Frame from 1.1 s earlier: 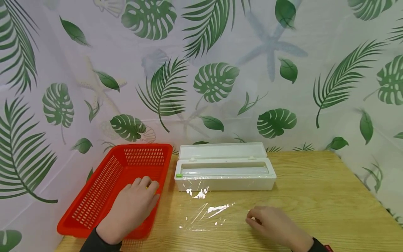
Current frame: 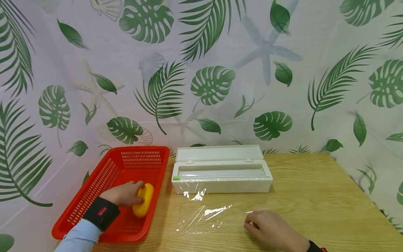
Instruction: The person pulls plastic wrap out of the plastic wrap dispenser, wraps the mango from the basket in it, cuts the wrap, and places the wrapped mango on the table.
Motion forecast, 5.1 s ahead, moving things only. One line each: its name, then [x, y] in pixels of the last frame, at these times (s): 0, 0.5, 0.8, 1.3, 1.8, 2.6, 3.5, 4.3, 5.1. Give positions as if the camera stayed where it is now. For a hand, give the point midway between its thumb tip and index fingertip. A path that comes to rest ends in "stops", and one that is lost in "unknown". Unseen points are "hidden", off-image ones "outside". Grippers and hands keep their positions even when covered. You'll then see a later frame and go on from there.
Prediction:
yellow mango: [144, 200] [143, 199] [143, 198] [143, 197] [144, 187] [139, 166] [162, 164] [166, 171] [168, 172]
left hand: [156, 190] [158, 190] [158, 189] [158, 191] [155, 183] [150, 163] [171, 163] [175, 169] [177, 170]

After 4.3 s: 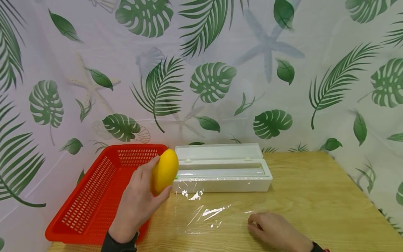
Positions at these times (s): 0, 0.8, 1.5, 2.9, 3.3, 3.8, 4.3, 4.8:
yellow mango: [165, 172] [166, 172] [177, 178] [223, 203] [223, 202] [225, 204] stops
left hand: [174, 169] [176, 170] [186, 175] [227, 201] [227, 196] [229, 195] [229, 196] [227, 201]

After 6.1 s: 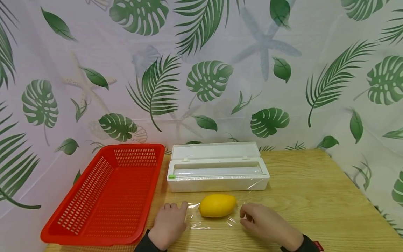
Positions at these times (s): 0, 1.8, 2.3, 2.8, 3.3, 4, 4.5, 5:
clear plastic wrap sheet: [215, 218] [201, 209] [199, 209] [199, 204] [200, 199] [215, 193] stops
left hand: [193, 208] [192, 208] [190, 211] [190, 205] [192, 197] [213, 198] [215, 197] [220, 197]
right hand: [243, 212] [220, 200] stops

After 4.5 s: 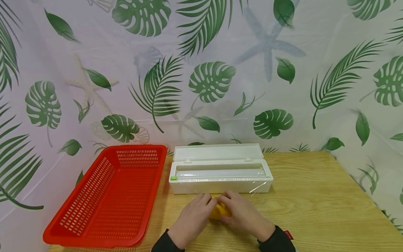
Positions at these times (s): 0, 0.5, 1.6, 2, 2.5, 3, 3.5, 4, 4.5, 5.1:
left hand: [218, 200] [223, 199] [223, 197] [225, 200] [227, 204] [227, 201] [226, 201] stops
right hand: [221, 203] [224, 203] [226, 198] stops

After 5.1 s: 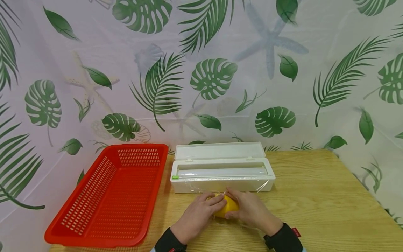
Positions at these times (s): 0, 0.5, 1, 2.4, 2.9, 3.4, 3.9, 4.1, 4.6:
clear plastic wrap sheet: [222, 195] [223, 195] [230, 197] [244, 206] [245, 206] [245, 207] [245, 206] [245, 207] [243, 204]
right hand: [229, 195] [231, 196] [242, 202] [267, 214] [270, 220] [271, 216] [272, 221] [273, 219] [268, 212]

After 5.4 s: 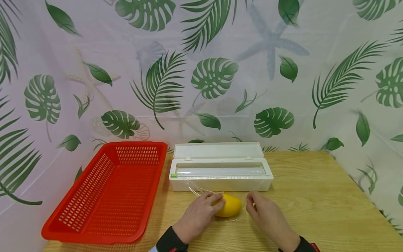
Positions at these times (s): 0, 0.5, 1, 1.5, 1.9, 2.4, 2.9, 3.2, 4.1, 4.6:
clear plastic wrap sheet: [232, 197] [225, 193] [222, 193] [222, 193] [223, 193] stops
right hand: [250, 195] [237, 194] [234, 192] [233, 196] [236, 195] [236, 196] [236, 196] [237, 200] [233, 197] [233, 196]

